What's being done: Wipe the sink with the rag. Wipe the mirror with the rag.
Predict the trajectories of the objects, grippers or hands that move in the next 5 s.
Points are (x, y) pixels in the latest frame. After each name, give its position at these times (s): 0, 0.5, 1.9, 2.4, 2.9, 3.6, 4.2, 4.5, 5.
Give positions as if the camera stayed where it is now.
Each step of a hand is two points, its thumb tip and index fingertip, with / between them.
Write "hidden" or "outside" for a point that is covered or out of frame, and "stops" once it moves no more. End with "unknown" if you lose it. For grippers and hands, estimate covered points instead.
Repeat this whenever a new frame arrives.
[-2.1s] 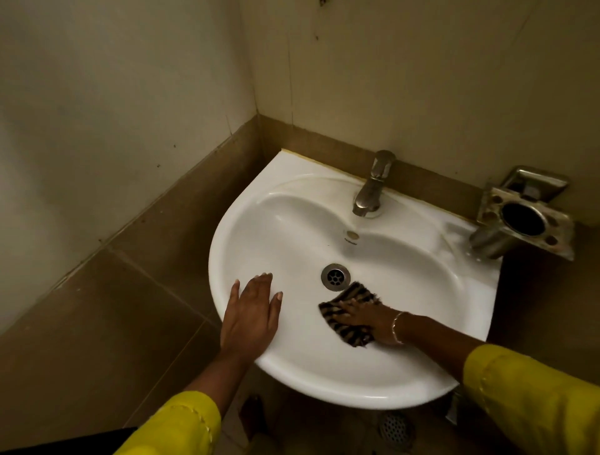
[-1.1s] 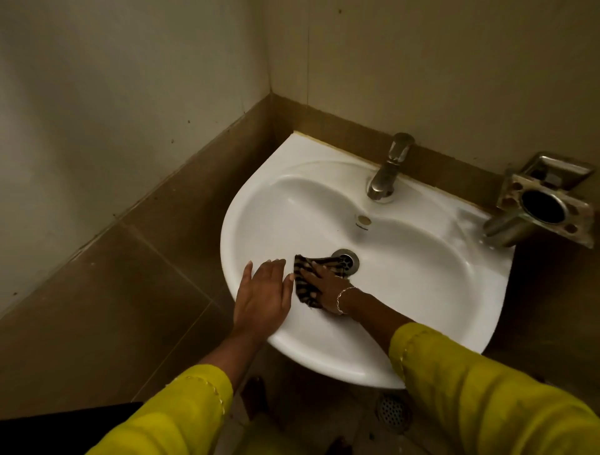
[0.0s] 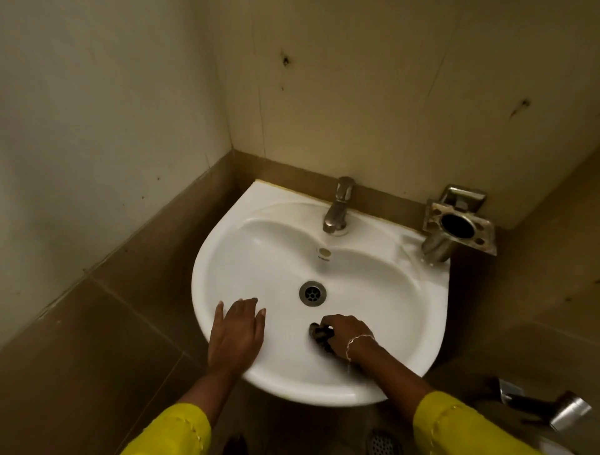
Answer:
black and tan striped rag: (323, 336) (335, 307) hidden hidden hidden hidden hidden hidden hidden
left hand: (260, 310)/(254, 310) (294, 279)/(297, 288) unknown
right hand: (332, 335)/(321, 325) (356, 271)/(328, 280) unknown

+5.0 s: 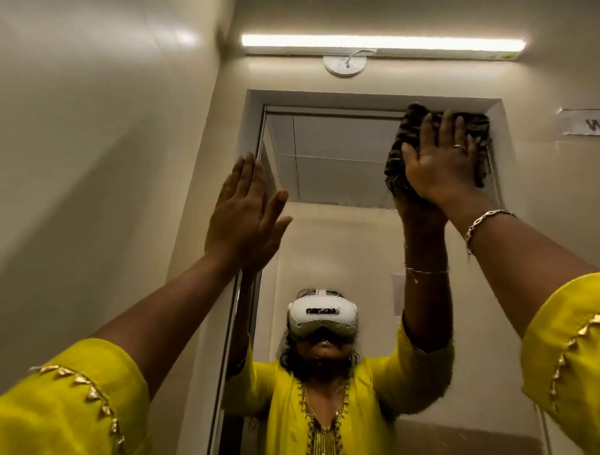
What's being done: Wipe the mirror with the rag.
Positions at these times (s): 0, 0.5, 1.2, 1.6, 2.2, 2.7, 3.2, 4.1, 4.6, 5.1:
black and tan striped rag: (441, 150) (318, 141) (292, 152) (290, 155) (364, 182) (455, 181) (474, 215) (304, 205) (289, 231) (331, 244)
left hand: (287, 195)/(257, 157) (259, 180)/(247, 151) (260, 183)/(247, 150) (256, 182)/(244, 152) (281, 199)/(254, 159) (285, 200)/(255, 159) (285, 199)/(255, 158) (254, 185)/(250, 158) (252, 184)/(249, 159) (261, 187)/(251, 160)
right hand: (407, 142)/(431, 110) (284, 135)/(304, 100) (255, 152)/(261, 117) (252, 157)/(260, 118) (330, 180)/(334, 143) (421, 175)/(426, 139) (439, 210)/(448, 170) (260, 202)/(272, 161) (241, 240)/(252, 190) (294, 250)/(299, 211)

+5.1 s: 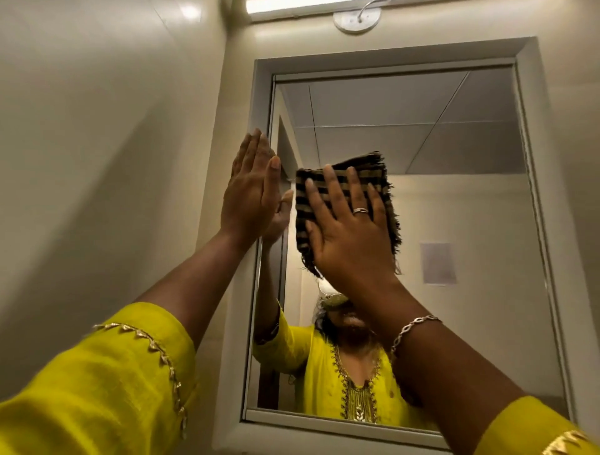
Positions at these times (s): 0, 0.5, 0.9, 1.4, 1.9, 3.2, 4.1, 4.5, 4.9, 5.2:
black and tan striped rag: (347, 211) (444, 208) (506, 202) (511, 227) (443, 231) (329, 263) (514, 257) (515, 297) (397, 302) (315, 286)
left hand: (274, 158)/(262, 133) (282, 164)/(264, 135) (285, 165)/(264, 136) (281, 159)/(264, 133) (279, 176)/(262, 139) (269, 159)/(262, 134) (270, 198)/(254, 165) (255, 221)/(241, 195) unknown
right hand: (310, 218)/(313, 180) (406, 214)/(407, 171) (464, 205)/(468, 161) (469, 225)/(481, 182) (400, 229)/(416, 187) (294, 270)/(299, 227) (472, 258)/(482, 211) (460, 289)/(491, 246) (348, 304)/(369, 258) (273, 293)/(288, 245)

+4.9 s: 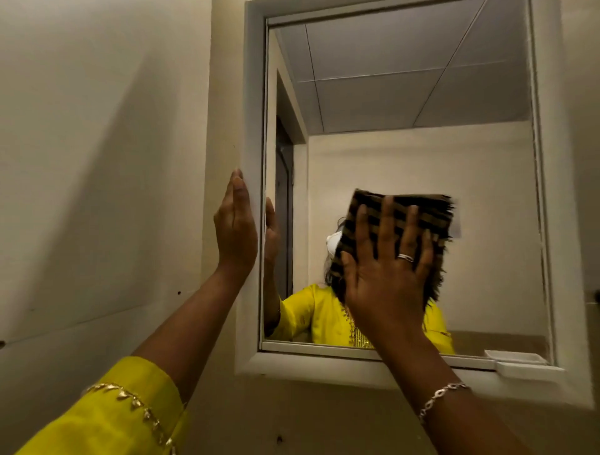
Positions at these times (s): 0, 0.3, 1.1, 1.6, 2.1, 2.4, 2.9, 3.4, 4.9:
black and tan striped rag: (396, 244) (318, 234) (305, 301) (340, 306) (427, 311) (449, 311) (484, 303) (500, 302) (581, 232)
right hand: (349, 248)/(369, 205) (279, 241)/(291, 197) (271, 320)/(270, 274) (310, 324)/(308, 278) (391, 325)/(392, 278) (413, 332)/(415, 281) (459, 337)/(448, 279) (489, 335)/(471, 282) (595, 241)/(596, 211)

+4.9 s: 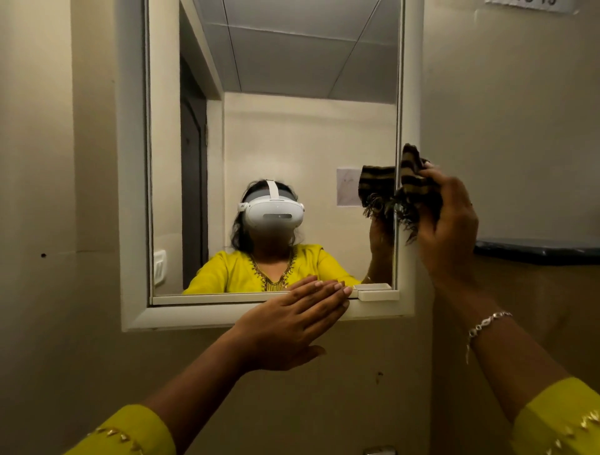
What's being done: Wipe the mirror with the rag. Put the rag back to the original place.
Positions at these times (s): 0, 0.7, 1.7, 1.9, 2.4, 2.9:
black and tan striped rag: (416, 188) (384, 265) (540, 280) (591, 231) (518, 175) (540, 227)
left hand: (327, 342)/(344, 294) (345, 249)/(340, 225) (502, 239)/(492, 232) (547, 200)/(538, 195) (511, 139)/(512, 136) (532, 210)/(540, 203)
right hand: (423, 194)/(425, 172) (413, 232)/(375, 222) (549, 224)/(516, 219) outside/(571, 173) (553, 139)/(536, 140) (570, 208)/(565, 208)

